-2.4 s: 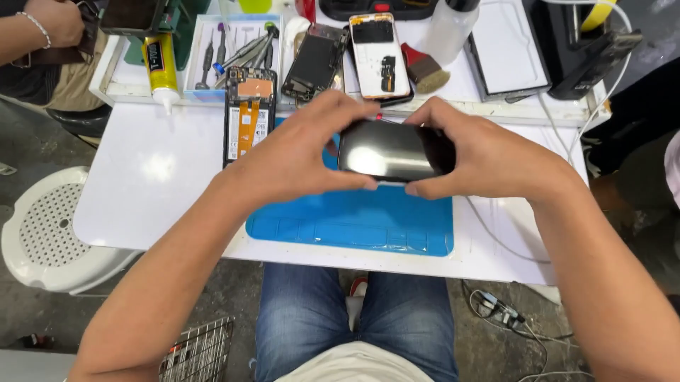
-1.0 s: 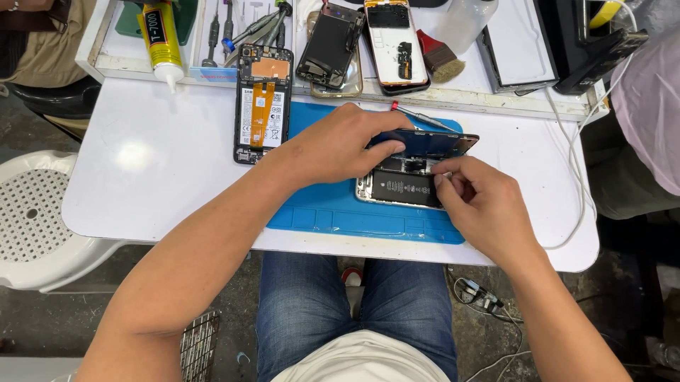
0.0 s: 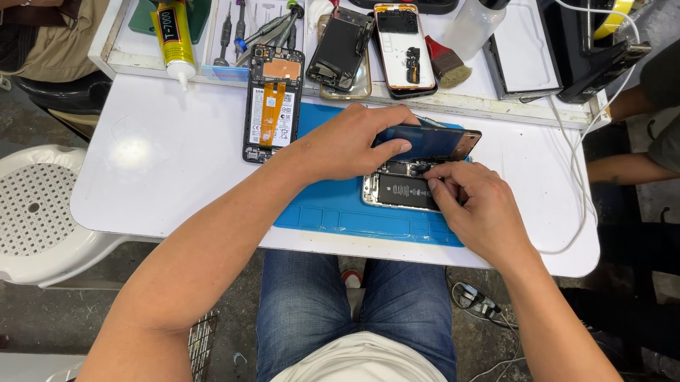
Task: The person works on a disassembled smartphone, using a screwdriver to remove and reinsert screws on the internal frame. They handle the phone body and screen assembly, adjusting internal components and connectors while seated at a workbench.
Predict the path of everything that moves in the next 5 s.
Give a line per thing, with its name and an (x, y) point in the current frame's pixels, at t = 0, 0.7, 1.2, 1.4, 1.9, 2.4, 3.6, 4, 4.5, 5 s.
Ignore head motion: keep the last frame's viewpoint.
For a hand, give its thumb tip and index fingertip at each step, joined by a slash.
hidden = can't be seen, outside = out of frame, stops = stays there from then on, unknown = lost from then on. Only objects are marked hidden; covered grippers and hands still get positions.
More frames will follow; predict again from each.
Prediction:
left hand: (405, 143)/(420, 129) (406, 142)/(421, 129) (405, 139)/(419, 124) (406, 151)/(418, 137) (406, 139)/(420, 124) (405, 140)/(419, 128) (408, 137)/(421, 121) (406, 137)/(420, 120) (410, 135)/(421, 117) (410, 130)/(423, 117)
right hand: (437, 183)/(428, 177) (431, 176)/(422, 169) (421, 174)/(414, 168) (423, 173)/(414, 167) (421, 175)/(414, 169) (423, 177)/(413, 170) (424, 176)/(416, 169) stops

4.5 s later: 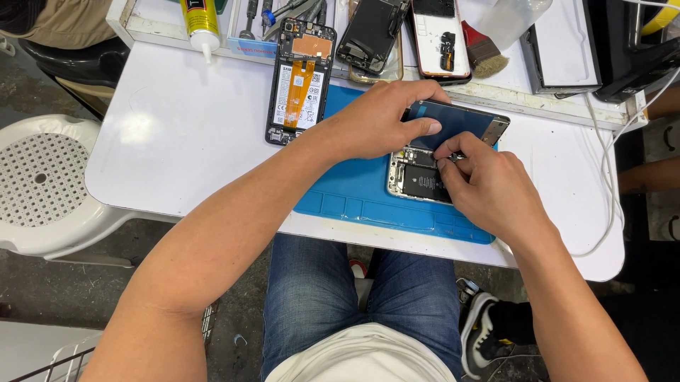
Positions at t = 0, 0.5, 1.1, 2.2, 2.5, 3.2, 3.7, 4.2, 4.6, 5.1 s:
phone screen with blue backing: (457, 125) (456, 125) (455, 126) (456, 126) (456, 125) (452, 143) (579, 85) (553, 35) (554, 25) (555, 24)
left hand: (435, 123)/(448, 105) (437, 118)/(451, 105) (431, 122)/(444, 108) (436, 120)/(449, 105) (434, 124)/(448, 109) (446, 136)/(461, 115) (451, 82)/(452, 81) (447, 107)/(445, 100) (449, 107)/(445, 103) (452, 103)/(447, 102)
right hand: (449, 168)/(442, 158) (447, 165)/(441, 158) (447, 169)/(440, 163) (451, 173)/(442, 164) (449, 170)/(440, 162) (465, 183)/(486, 118) (558, 118)/(607, 117) (536, 38)/(585, 69) (540, 48)/(575, 41) (562, 58)/(585, 35)

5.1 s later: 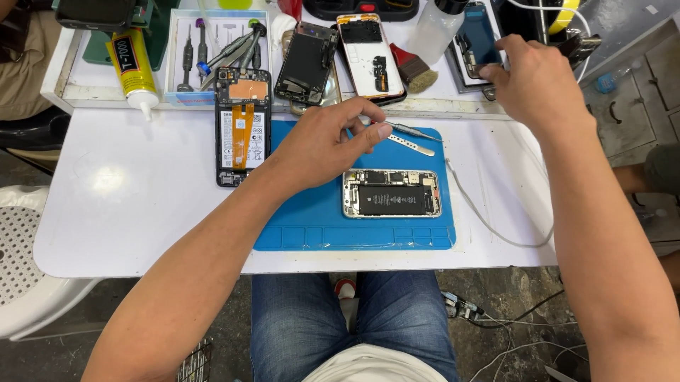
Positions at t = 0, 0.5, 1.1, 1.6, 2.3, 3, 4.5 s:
phone screen with blue backing: (477, 38) (493, 64) stops
phone screen with black backing: (306, 64) (306, 64) (306, 64) (306, 64) (329, 49) (319, 34) (414, 139)
left hand: (385, 131)/(385, 128) (376, 131)/(381, 126) (339, 73)/(340, 66) (389, 151)/(383, 148) (336, 70)/(311, 36) (344, 48)/(315, 29) (373, 145)/(380, 137)
right hand: (488, 69)/(503, 45) (498, 76)/(500, 68) (446, 148)/(450, 145) (448, 122)/(468, 152) (454, 120)/(450, 112) (445, 126)/(442, 120) (427, 216)/(427, 150)

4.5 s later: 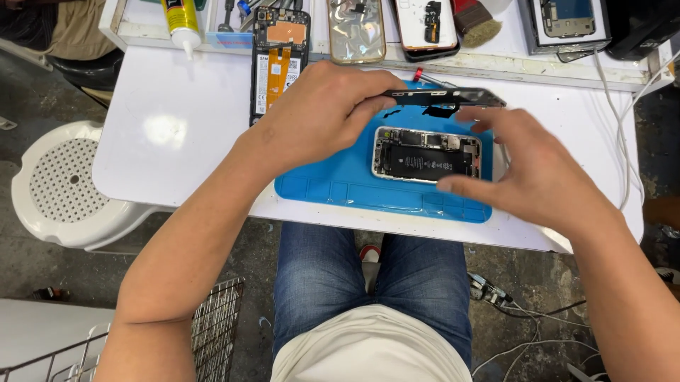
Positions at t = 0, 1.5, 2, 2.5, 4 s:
white phone body with black battery: (426, 156) (414, 165) stops
phone screen with black backing: (442, 98) (433, 126) (435, 128) (434, 131) (427, 103)
left hand: (392, 100)/(402, 93) (397, 118)/(416, 102) (398, 118)/(417, 103) (397, 119)/(416, 103) (396, 111)/(411, 91)
right hand: (446, 188)/(459, 114) (408, 177)/(412, 123) (408, 176)/(412, 126) (409, 178)/(414, 127) (387, 215)/(419, 162)

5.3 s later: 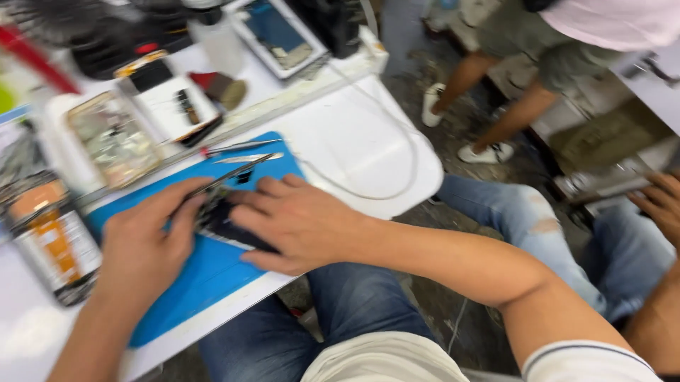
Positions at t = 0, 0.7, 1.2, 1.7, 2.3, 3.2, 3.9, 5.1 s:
white phone body with black battery: (228, 223) (249, 214) (250, 208) (246, 223) stops
phone screen with black backing: (221, 178) (231, 158) (214, 167) (224, 181) (225, 183) (222, 183) stops
left hand: (197, 201)/(208, 181) (201, 171)/(209, 168) (190, 188)/(184, 185) (199, 195)/(219, 180) (199, 196)/(217, 179) (196, 198)/(213, 181) (191, 199)/(208, 191) (194, 199)/(210, 193)
right hand: (242, 261)/(241, 219) (257, 250)/(275, 206) (274, 222)/(252, 193) (256, 227)/(253, 213) (257, 236)/(250, 214) stops

